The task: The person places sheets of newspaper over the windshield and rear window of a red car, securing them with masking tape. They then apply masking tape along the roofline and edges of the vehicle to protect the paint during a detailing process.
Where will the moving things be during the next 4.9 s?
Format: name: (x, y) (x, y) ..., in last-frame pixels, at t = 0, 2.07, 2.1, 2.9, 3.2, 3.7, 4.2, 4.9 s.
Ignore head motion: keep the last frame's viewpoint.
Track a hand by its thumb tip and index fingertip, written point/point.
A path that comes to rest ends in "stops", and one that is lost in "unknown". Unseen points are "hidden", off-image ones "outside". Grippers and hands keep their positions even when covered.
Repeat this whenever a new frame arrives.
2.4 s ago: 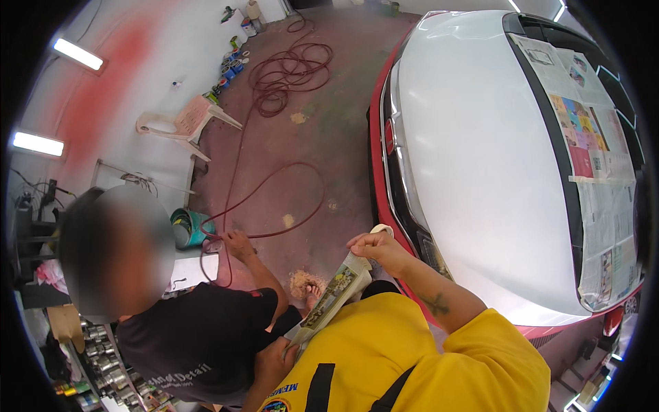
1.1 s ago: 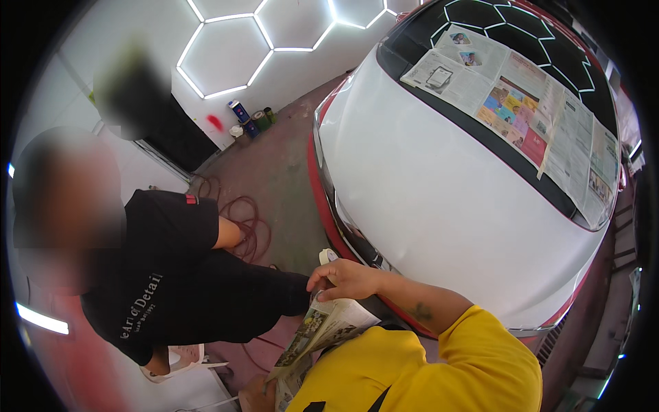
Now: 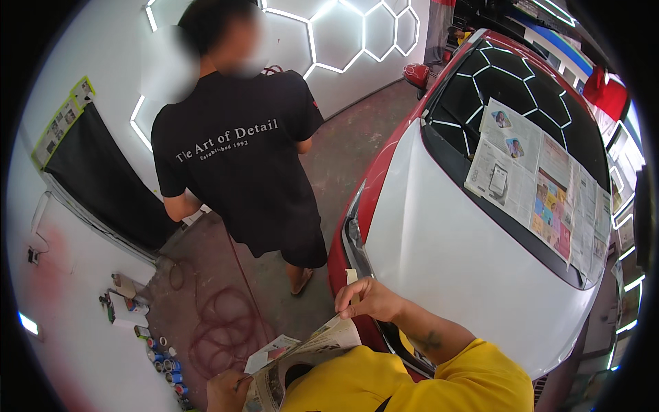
folded newspaper sheet: (304, 355) (397, 97) (418, 121) (522, 165) (499, 153) (517, 138) stops
roll of masking tape: (352, 276) (449, 44) (471, 40) hidden hidden (480, 134) (442, 88) (436, 59)
left hand: (249, 380)/(246, 377) (360, 78)/(378, 72) (367, 80)/(386, 75) (386, 76)/(389, 77) (402, 77)/(404, 77) (394, 88)/(396, 86) (401, 68)/(400, 65) (431, 46)/(438, 45)
right hand: (342, 315)/(340, 312) (438, 52)/(446, 57) (457, 54)/(465, 59) (525, 178)/(525, 190) (500, 158)/(504, 168) (480, 132)/(493, 133) (429, 90)/(438, 88) (427, 62)/(429, 59)

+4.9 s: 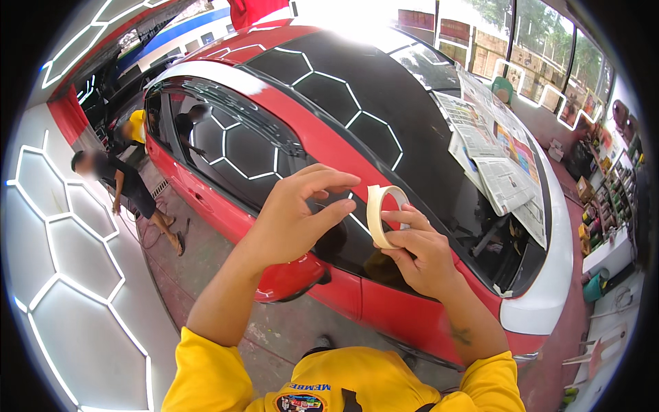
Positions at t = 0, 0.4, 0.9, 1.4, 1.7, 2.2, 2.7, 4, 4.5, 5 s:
roll of masking tape: (388, 216) (339, 209) (374, 155) (360, 115) (381, 137) (373, 117) (373, 121) (371, 128) (377, 140) (399, 160)
left hand: (348, 206)/(357, 179) (311, 195)/(315, 188) (319, 113)/(318, 112) (280, 53)/(278, 51) (215, 44)/(214, 45) (226, 69)/(223, 69) (229, 70)/(227, 71) (229, 73)/(228, 70) (228, 73)/(227, 72) (223, 72)/(226, 69)
right hand: (386, 249)/(383, 239) (354, 234)/(340, 232) (374, 172)/(372, 150) (361, 136)/(360, 100) (397, 167)/(405, 168) (422, 157)/(405, 155) (425, 164)/(412, 163) (418, 174)/(402, 170) (408, 186)/(398, 176) (410, 171)/(408, 158)

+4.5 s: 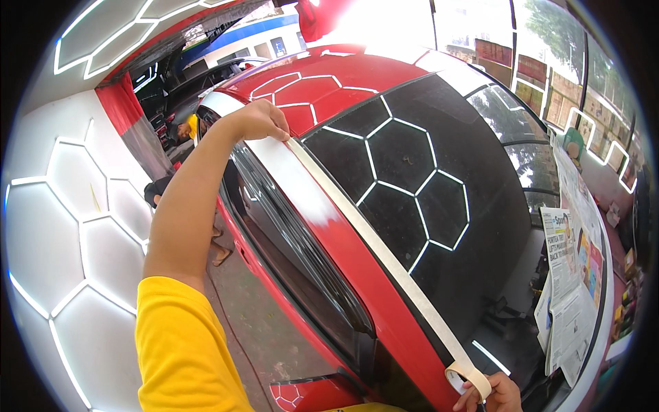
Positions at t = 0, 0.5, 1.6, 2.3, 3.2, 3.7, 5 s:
roll of masking tape: (468, 382) (482, 372) (489, 375) (496, 373) (489, 378) (498, 374) (486, 384)
left hand: (284, 139)/(283, 136) (275, 145)/(281, 138) (269, 158)/(285, 141) (270, 157)/(285, 145) (272, 164)/(290, 151) (282, 180)/(306, 168) (282, 184)/(307, 168)
right hand: outside/(471, 391) (484, 393)/(492, 372) (477, 383)/(474, 370) (487, 380)/(487, 367) (477, 385)/(475, 372) (486, 381)/(486, 368) (470, 392)/(466, 379)

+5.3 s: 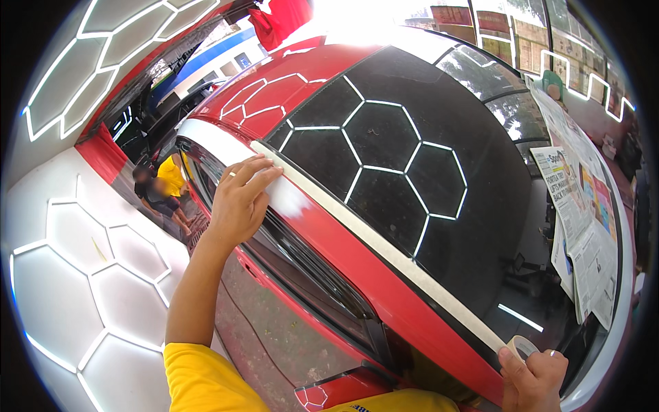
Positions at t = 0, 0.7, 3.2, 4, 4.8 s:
roll of masking tape: (523, 350) (513, 347) (566, 336) (517, 349) (548, 344)
left hand: (259, 189)/(277, 169) (290, 221)/(314, 200) (244, 176)/(256, 155) stops
right hand: (510, 365)/(503, 350) (499, 359)/(493, 343) (550, 352)/(547, 354) (512, 363)/(501, 347) (542, 358)/(539, 345)

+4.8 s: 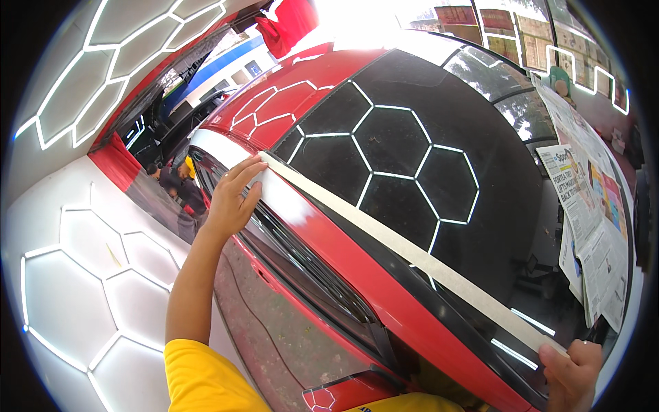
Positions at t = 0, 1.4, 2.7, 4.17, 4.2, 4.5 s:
roll of masking tape: (554, 350) (522, 360) stops
left hand: (258, 183)/(265, 163) (262, 181)/(271, 166) (272, 192)/(282, 173) (294, 214)/(306, 193) stops
right hand: (547, 365)/(544, 352) (520, 371)/(509, 357) (518, 375)/(506, 358) (522, 383)/(512, 362) (521, 385)/(512, 362) (513, 391)/(505, 360)

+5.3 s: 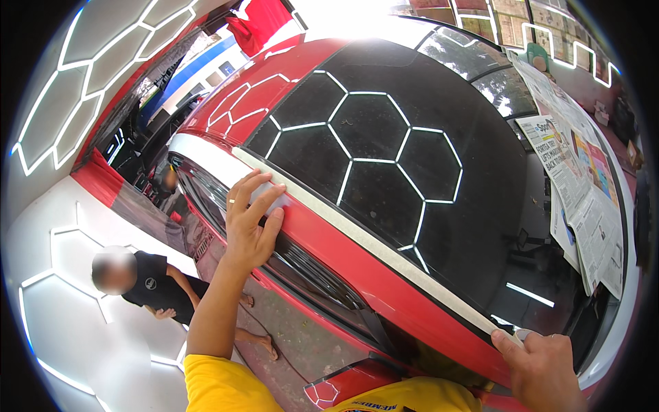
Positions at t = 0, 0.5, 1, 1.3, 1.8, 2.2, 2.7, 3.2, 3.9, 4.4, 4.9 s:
left hand: (278, 211)/(281, 188) (304, 230)/(298, 198) (301, 230)/(302, 202) (296, 226)/(299, 200) (299, 228)/(304, 204) (307, 236)/(310, 209) (327, 253)/(328, 219) (336, 260)/(326, 216) (365, 293)/(360, 243) (367, 295)/(354, 234) (372, 294)/(364, 245)
right hand: (515, 368)/(502, 335) (512, 359)/(501, 336) (512, 357)/(506, 337) (501, 361)/(498, 338) (504, 369)/(493, 344) (500, 372)/(495, 338) (495, 378)/(506, 336) (487, 383)/(496, 339) (489, 383)/(499, 338) (494, 389)/(508, 342) (488, 388)/(498, 342)

